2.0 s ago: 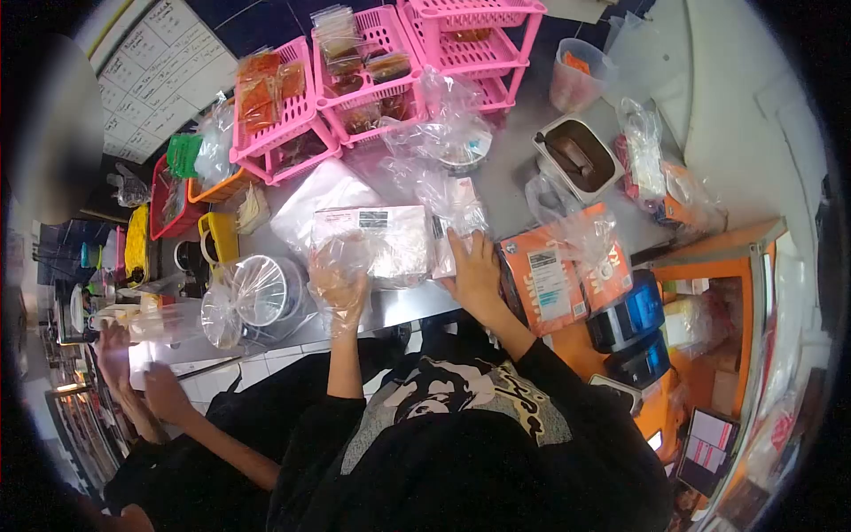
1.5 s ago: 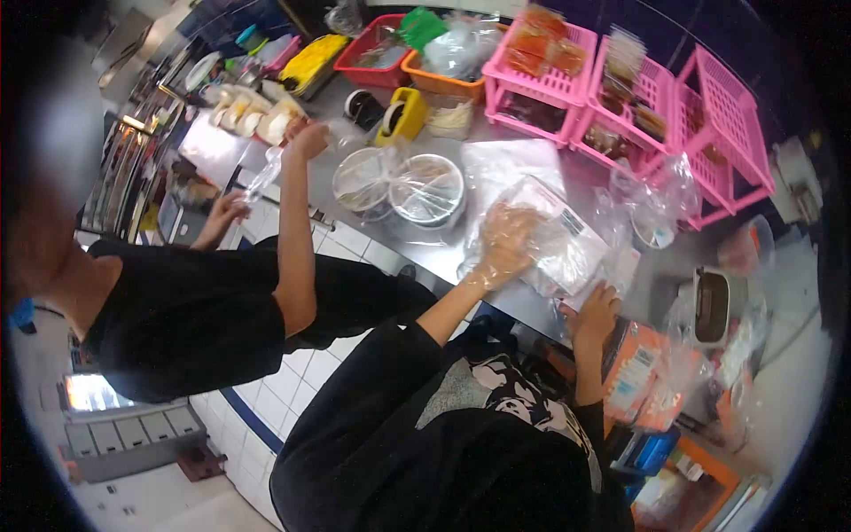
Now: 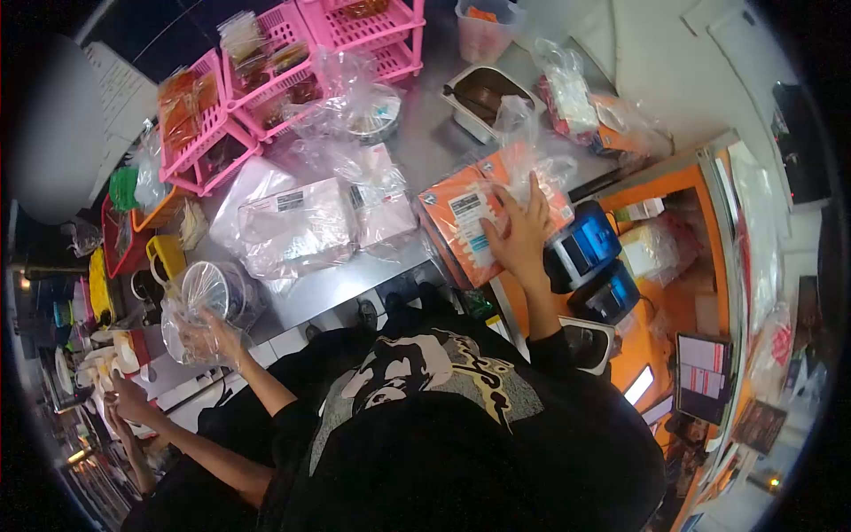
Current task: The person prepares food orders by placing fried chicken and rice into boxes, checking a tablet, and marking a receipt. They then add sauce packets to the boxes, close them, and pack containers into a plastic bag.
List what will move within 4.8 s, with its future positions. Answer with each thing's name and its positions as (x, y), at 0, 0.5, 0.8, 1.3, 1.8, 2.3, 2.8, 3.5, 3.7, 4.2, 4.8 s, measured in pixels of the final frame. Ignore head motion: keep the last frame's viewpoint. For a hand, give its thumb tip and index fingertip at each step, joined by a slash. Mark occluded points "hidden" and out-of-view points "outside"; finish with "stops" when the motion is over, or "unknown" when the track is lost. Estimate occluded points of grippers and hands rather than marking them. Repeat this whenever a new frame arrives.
left hand: (202, 306)/(175, 314) (345, 286)/(303, 282) (407, 266)/(373, 249) (454, 327)/(418, 317) (491, 358)/(460, 356) (493, 357)/(464, 351) (521, 346)/(493, 336) (467, 344)/(447, 339) (460, 352)/(442, 347) (380, 405)/(371, 403) (355, 512)/(356, 512)
right hand: (486, 225)/(498, 189) (479, 240)/(500, 192) (578, 294)/(607, 277) (677, 369)/(679, 377) (667, 385)/(670, 392) (668, 392)/(670, 399) (669, 404)/(672, 410) (679, 400)/(680, 407) (677, 411)/(683, 413) (624, 459)/(599, 446) outside

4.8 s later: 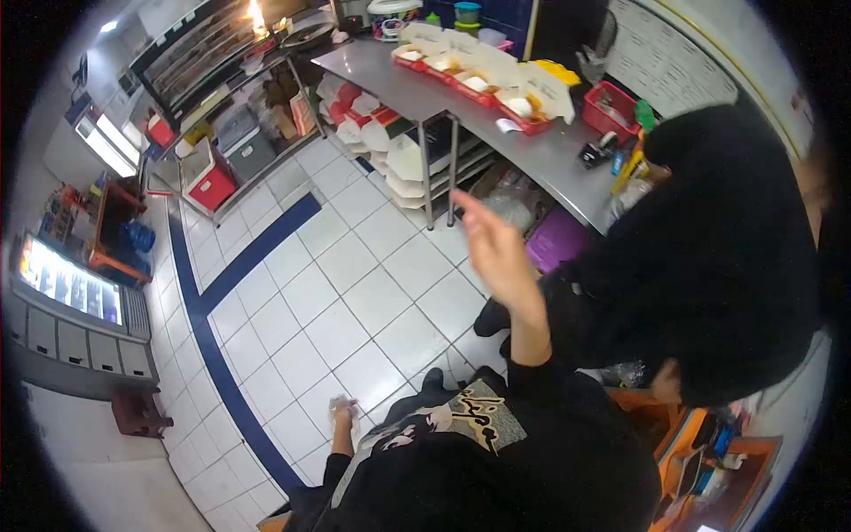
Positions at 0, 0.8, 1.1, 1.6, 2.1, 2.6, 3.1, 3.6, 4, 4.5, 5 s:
blue highlighter: hidden hidden (621, 181) (495, 128) (533, 127) (528, 134) (524, 134) (525, 137) (530, 129) (532, 132) (527, 140)
left hand: (358, 405)/(354, 405) (437, 134)/(437, 126) (483, 119)/(493, 107) (479, 124)/(486, 132) (494, 119)/(501, 117) (493, 132)/(498, 129) (492, 132)/(496, 128) (492, 134)/(496, 130) (494, 133)/(497, 129) (503, 125)/(507, 122) (506, 126)/(522, 115)
right hand: (477, 231)/(470, 215) (629, 181)/(634, 176) (619, 184)/(625, 188) (500, 123)/(497, 126) (539, 129)/(538, 132) (529, 131)/(532, 137) (527, 132)/(528, 139) (532, 137)/(531, 141) (537, 131)/(536, 131) (540, 137)/(537, 134) (525, 136)/(531, 142)

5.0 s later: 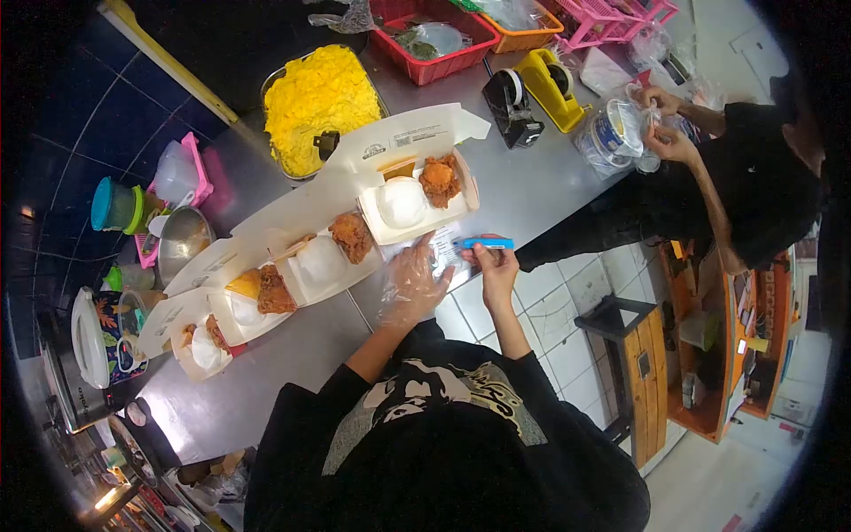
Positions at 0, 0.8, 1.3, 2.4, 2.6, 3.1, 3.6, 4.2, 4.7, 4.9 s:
blue highlighter: (485, 243) (485, 249) (477, 258) (484, 257) (486, 258) (484, 259) (501, 254) (483, 267) (521, 161) (508, 167)
left hand: (450, 270)/(434, 232) (449, 272)/(430, 235) (449, 276)/(430, 233) (449, 275)/(431, 233) (448, 276)/(433, 233) (448, 277)/(431, 235) (438, 264)/(431, 251) (457, 272)/(452, 244) (348, 271)/(312, 248) (343, 266)/(309, 234)
right hand: (477, 245)/(484, 236) (471, 245)/(480, 252) (464, 254)/(472, 259) (468, 252)/(476, 255) (471, 252)/(477, 255) (471, 256)/(480, 257) (482, 251)/(493, 245) (468, 261)/(490, 258) (500, 159)/(516, 135) (415, 216)/(396, 178)

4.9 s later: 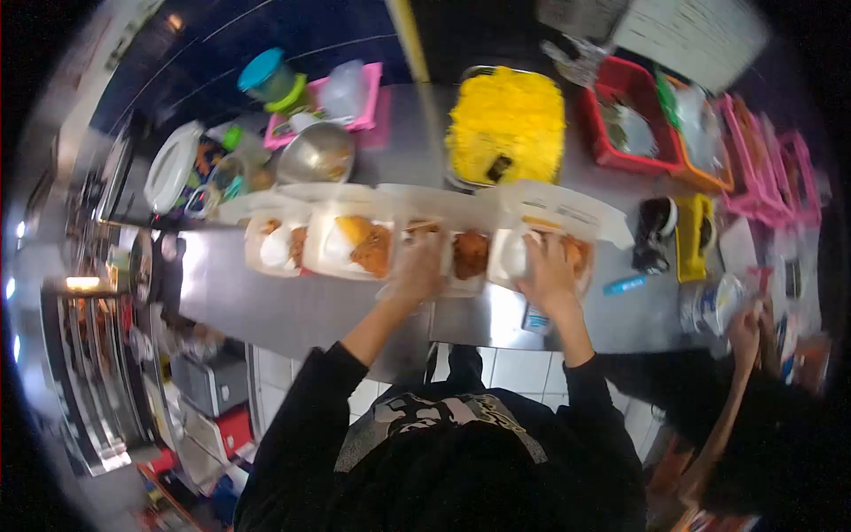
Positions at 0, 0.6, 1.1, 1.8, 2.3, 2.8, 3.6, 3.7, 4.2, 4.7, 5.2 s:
rice ball in plain white wrapper: (521, 254) (362, 318) (204, 293) stops
rice ball in plain white wrapper: (422, 258) (261, 310) (182, 267) stops
rice ball in plain white wrapper: (335, 247) (335, 247) (343, 241) (226, 293) (202, 252) stops
rice ball in plain white wrapper: (275, 249) (275, 249) (281, 251) (196, 284) hidden hidden (191, 259) stops
rice ball in red-printed wrapper: hidden hidden hidden hidden hidden hidden (106, 188) (99, 197) (127, 261) (137, 273) (139, 276)
rice ball in red-printed wrapper: hidden hidden hidden hidden hidden hidden hidden hidden (120, 259) (132, 266) (134, 271)
left hand: (447, 274)/(438, 229) (258, 320)/(232, 297) (275, 253)/(271, 233) (202, 288)/(188, 271) (144, 262)/(141, 249) (117, 197)/(117, 191) (104, 196)/(104, 187) (102, 209)/(102, 193) (137, 196)/(141, 184) (132, 173)/(134, 165) (133, 174)/(135, 170)
right hand: (530, 276)/(537, 235) (338, 346)/(334, 299) (344, 255)/(326, 231) (227, 307)/(216, 276) (201, 264)/(190, 235) (113, 231)/(111, 228) (104, 190)/(109, 185) (96, 198)/(99, 193) (114, 256)/(125, 251) (124, 263)/(135, 257) (129, 263)/(137, 260)

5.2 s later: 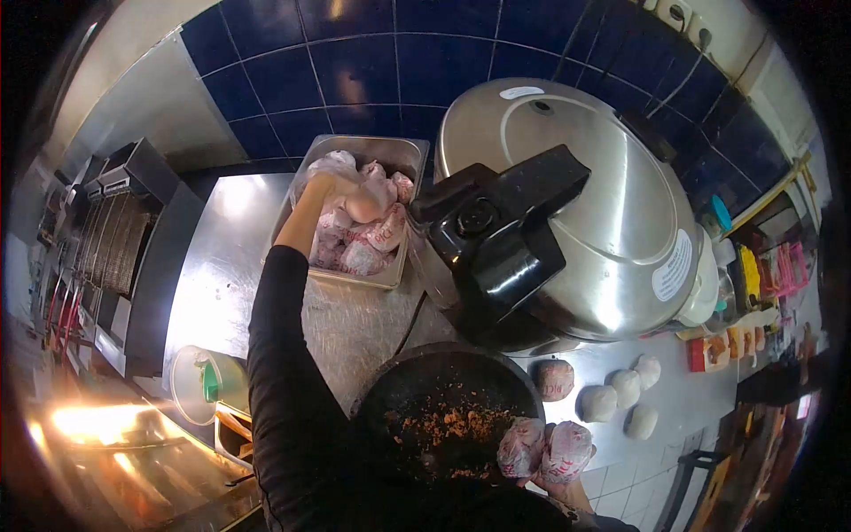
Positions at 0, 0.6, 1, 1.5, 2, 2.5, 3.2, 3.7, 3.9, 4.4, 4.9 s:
rice ball in red-printed wrapper: (566, 451) (571, 457) (706, 435) (705, 346) (702, 359) stops
rice ball in red-printed wrapper: (523, 448) (547, 447) (700, 420) (708, 359) (735, 340) (728, 342) stops
rice ball in red-printed wrapper: (372, 194) (346, 179) (313, 159) (404, 488) (657, 444) (722, 394) (752, 338) (755, 345) stops
rice ball in red-printed wrapper: (335, 170) (315, 172) (286, 176) outside (675, 471) (725, 396) (744, 339) (739, 344) stops
left hand: (360, 189)/(347, 180) (356, 185)/(352, 176) (340, 177)/(338, 160) outside/(446, 523) (686, 490)/(690, 447) (733, 407)/(723, 390) (748, 343)/(745, 331) (754, 357)/(755, 352) (767, 348)/(769, 342) (769, 324)/(767, 318) (767, 336)/(767, 327)
right hand: (571, 435)/(533, 424) (608, 455)/(578, 437) (725, 441)/(714, 414) (720, 340)/(709, 342) (738, 336)/(738, 333) (756, 389)/(751, 370) (756, 327)/(754, 330) (761, 346)/(759, 345) (762, 352)/(761, 352) (773, 332)/(771, 328) (772, 345)/(769, 338)

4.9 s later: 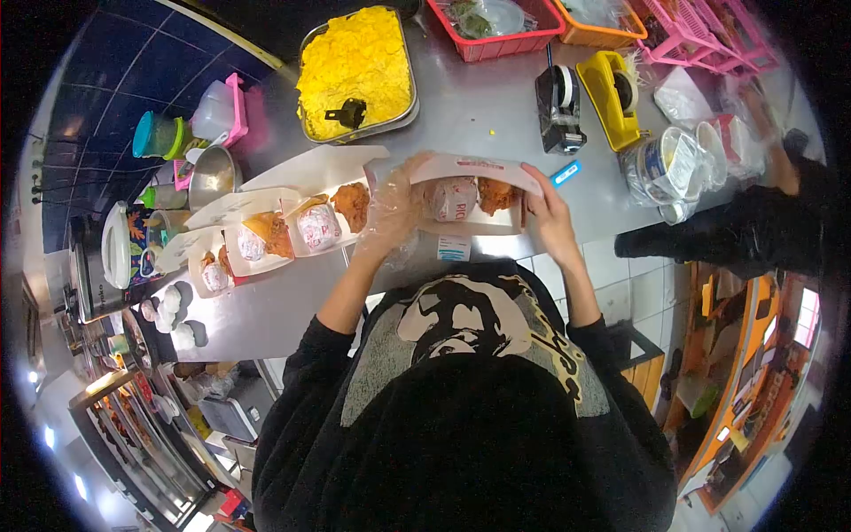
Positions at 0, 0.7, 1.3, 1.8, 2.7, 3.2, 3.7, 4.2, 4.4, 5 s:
paper order receipt: (453, 249) (453, 249) (453, 249) (453, 249) (453, 249) (453, 249) (453, 249) (453, 249) (453, 249) (469, 163)
cardboard fried chicken meal box: (472, 194) (471, 196) (465, 197) (466, 199) (475, 195) (471, 184) (477, 160) (474, 162) stops
left hand: (424, 183)/(428, 155) (415, 212)/(431, 162) (430, 173)/(418, 152) (445, 210)/(442, 155) (435, 241)/(468, 178) (446, 230)/(469, 175) (483, 197)/(469, 152) (479, 197)/(463, 154) (480, 203)/(484, 165) (421, 169)/(399, 137)
right hand: (531, 196)/(522, 171) (519, 220)/(521, 188) (482, 209)/(493, 167) (511, 241)/(486, 174) (494, 241)/(477, 215) (518, 223)/(494, 196) (584, 123)/(576, 129) (524, 182)/(528, 165) (497, 188)/(503, 159) (477, 193)/(471, 160)

